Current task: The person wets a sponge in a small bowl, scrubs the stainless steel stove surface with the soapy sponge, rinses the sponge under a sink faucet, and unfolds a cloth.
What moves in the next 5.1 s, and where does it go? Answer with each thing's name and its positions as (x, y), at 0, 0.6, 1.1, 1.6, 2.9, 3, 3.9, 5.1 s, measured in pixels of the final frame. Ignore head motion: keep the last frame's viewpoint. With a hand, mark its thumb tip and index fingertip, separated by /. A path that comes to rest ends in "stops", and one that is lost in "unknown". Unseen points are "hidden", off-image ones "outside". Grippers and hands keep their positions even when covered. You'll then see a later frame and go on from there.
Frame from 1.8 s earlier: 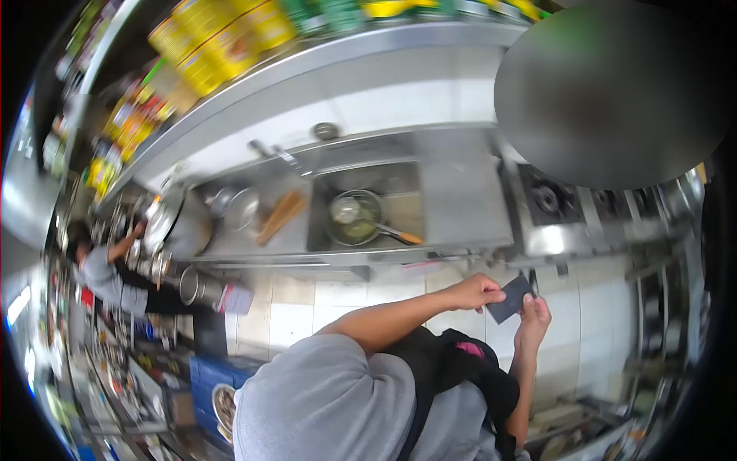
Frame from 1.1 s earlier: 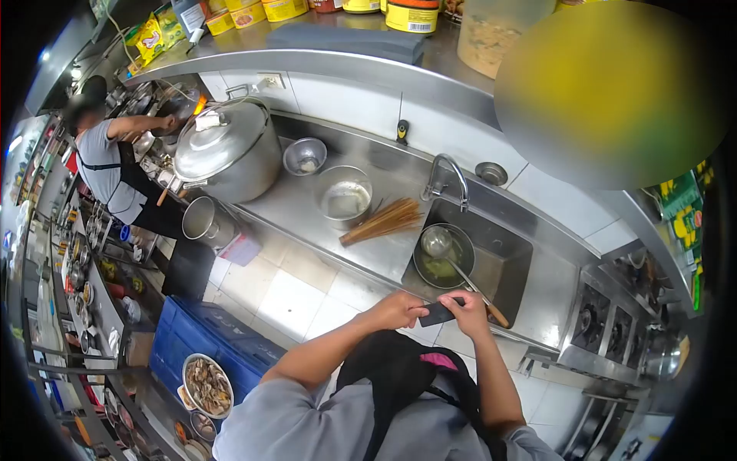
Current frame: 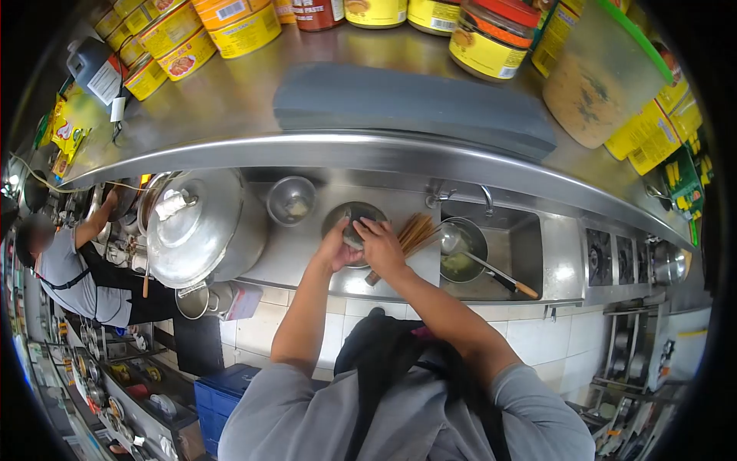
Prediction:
dark scouring sponge: (355, 235) (357, 240) (377, 230) (366, 235) hidden hidden hidden (637, 223)
brown cleaning cloth: hidden hidden hidden hidden (597, 445) (597, 445) (597, 445) (629, 359)
left hand: (348, 216)/(362, 222) (358, 220)/(369, 224) (374, 244)/(371, 226) (380, 247)/(374, 228) unknown
right hand: (369, 236)/(359, 218) (360, 247)/(357, 227) (398, 256)/(394, 238) (384, 215)/(373, 226) unknown

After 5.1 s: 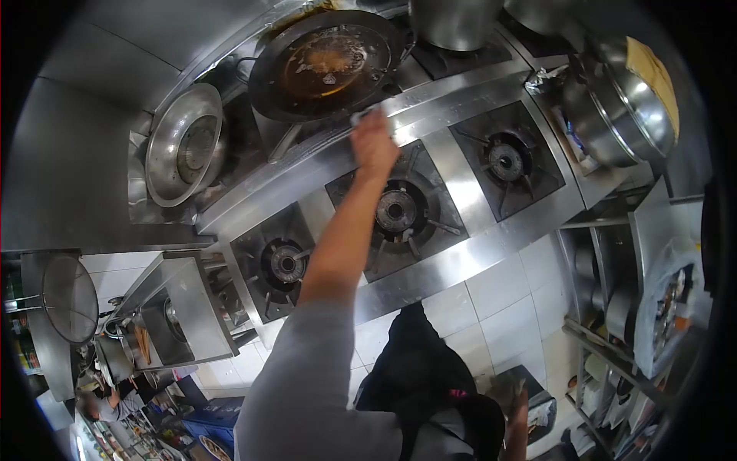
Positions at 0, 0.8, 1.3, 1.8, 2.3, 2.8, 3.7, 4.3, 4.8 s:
dark scouring sponge: (368, 118) (453, 91) (519, 62) (527, 64) (475, 74) (417, 98) (270, 170) (200, 221) (202, 222)
brown cleaning cloth: (507, 394) (649, 254) (645, 232) (646, 231) (646, 231) (645, 231) (519, 325) (485, 243) (481, 244)
left hand: (378, 138)/(370, 110) (450, 111)/(452, 84) (526, 81)/(522, 66) (524, 82)/(526, 63) (477, 93)/(482, 71) (416, 111)/(422, 90) (269, 192)/(271, 167) (215, 227)/(210, 208) (222, 228)/(214, 206)
right hand: (517, 391)/(511, 385) (643, 252)/(645, 250) (646, 230)/(650, 231) (647, 229)/(651, 230) (646, 229)/(652, 227) (646, 226)/(652, 225) (537, 312)/(521, 309) (484, 239)/(494, 230) (485, 229)/(492, 229)

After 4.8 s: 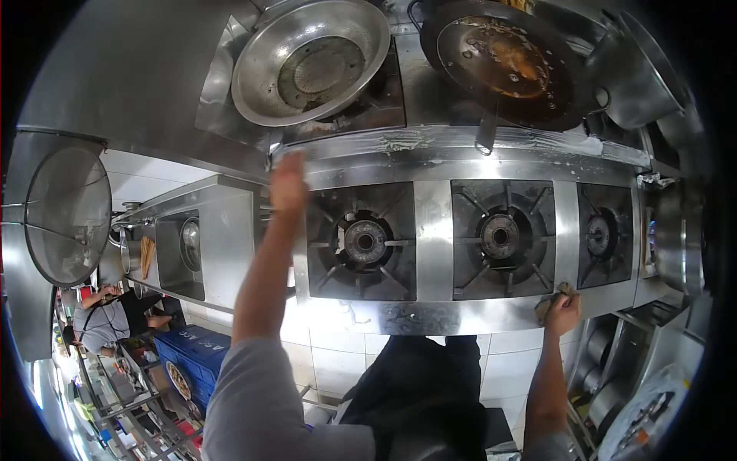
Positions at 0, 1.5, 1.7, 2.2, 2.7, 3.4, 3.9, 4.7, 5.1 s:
dark scouring sponge: (289, 158) (301, 172) (387, 163) (337, 174) (291, 177) (410, 158) (452, 155) (532, 160) (598, 158)
brown cleaning cloth: (555, 302) (554, 301) (555, 301) (556, 299) (556, 299) (555, 300) (561, 301) (570, 304) (576, 304)
left hand: (312, 175)/(314, 146) (325, 159)/(321, 153) (392, 163)/(371, 155) (354, 166)/(338, 160) (312, 165)/(313, 164) (416, 154)/(397, 154) (465, 146)/(448, 144) (538, 165)/(531, 152) (589, 174)/(606, 155)

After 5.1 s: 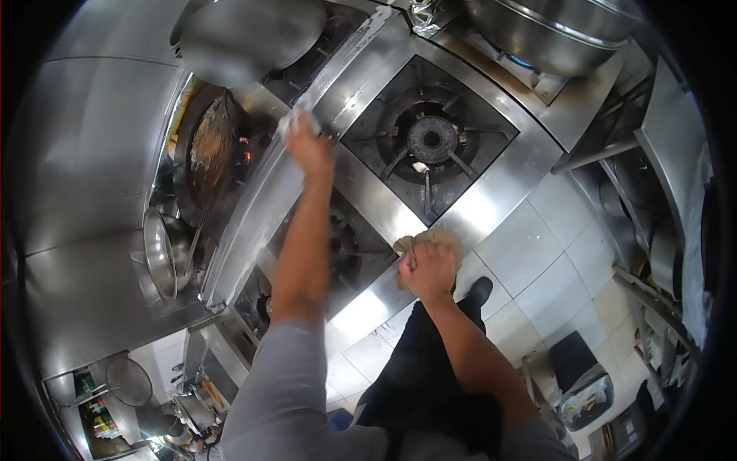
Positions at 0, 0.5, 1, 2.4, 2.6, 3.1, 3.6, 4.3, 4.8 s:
dark scouring sponge: (299, 119) (368, 50) (402, 20) (406, 24) (385, 51) (347, 96) (307, 140) (337, 104) (290, 150)
brown cleaning cloth: (428, 249) (438, 244) (440, 244) (443, 244) (442, 244) (445, 244) (445, 245) (438, 247) (429, 255)
left hand: (315, 136)/(301, 107) (372, 72)/(385, 56) (399, 41)/(405, 29) (412, 34)/(414, 27) (389, 66)/(391, 60) (355, 104)/(358, 97) (313, 147)/(318, 137) (331, 134)/(334, 125) (279, 199)/(280, 193)
right hand: (411, 252)/(419, 251) (418, 252)/(425, 254) (419, 254)/(426, 254) (424, 253)/(431, 254) (424, 254)/(431, 254) (426, 253)/(432, 254) (428, 253)/(434, 255) (421, 253)/(427, 256) (420, 255)/(426, 255)

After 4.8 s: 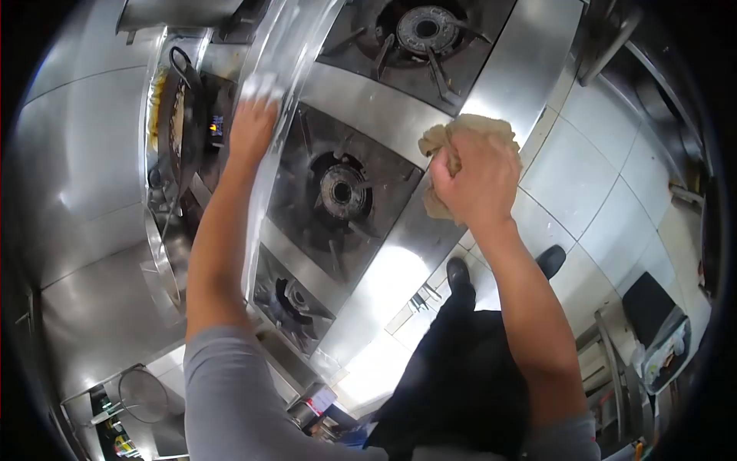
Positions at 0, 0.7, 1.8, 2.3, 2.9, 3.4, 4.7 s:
dark scouring sponge: (261, 90) (235, 134) (232, 155) (248, 89) (229, 175) (241, 231) (241, 299)
left hand: (261, 150)/(262, 143) (244, 152)/(249, 138) (239, 157)/(242, 138) (251, 110)/(252, 86) (238, 172)/(234, 154) (245, 239)/(248, 229) (247, 299)/(240, 289)
right hand: (450, 151)/(459, 150) (449, 151)/(460, 152) (451, 151)/(462, 152) (450, 150)/(460, 151) (450, 148)/(461, 148) (452, 146)/(462, 140) (447, 138)/(470, 119)

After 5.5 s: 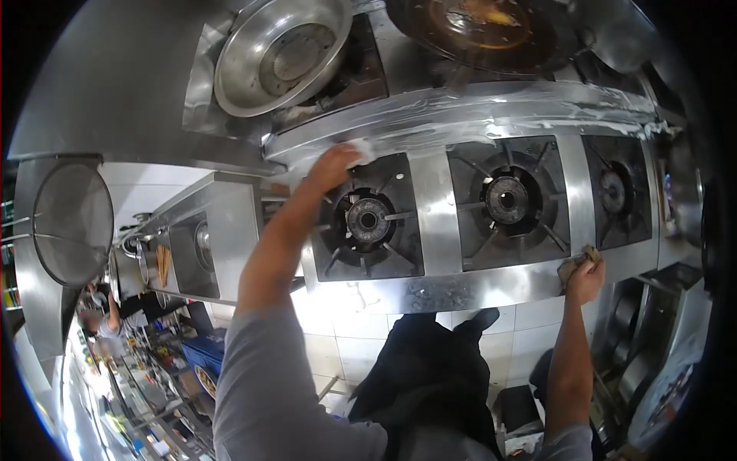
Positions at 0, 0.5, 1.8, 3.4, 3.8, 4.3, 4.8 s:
dark scouring sponge: (355, 154) (293, 228) (305, 266) hidden (164, 301) (213, 267) (228, 218)
brown cleaning cloth: (578, 266) (579, 265) (407, 413) (259, 405) (277, 397) (316, 421) hidden
small deep steel bowl of soapy water: hidden hidden (130, 309) hidden (153, 292) (200, 258) (227, 224)
left hand: (338, 169)/(355, 154) (296, 244)/(299, 229) (308, 277)/(311, 272) (141, 283)/(139, 272) (164, 303)/(163, 294) (216, 277)/(223, 264) (238, 218)/(245, 210)
right hand: (592, 257)/(597, 255) (591, 256)/(596, 254) (415, 406)/(414, 403) (259, 391)/(257, 390) (280, 388)/(280, 388) (325, 420)/(323, 415) (339, 428)/(337, 424)

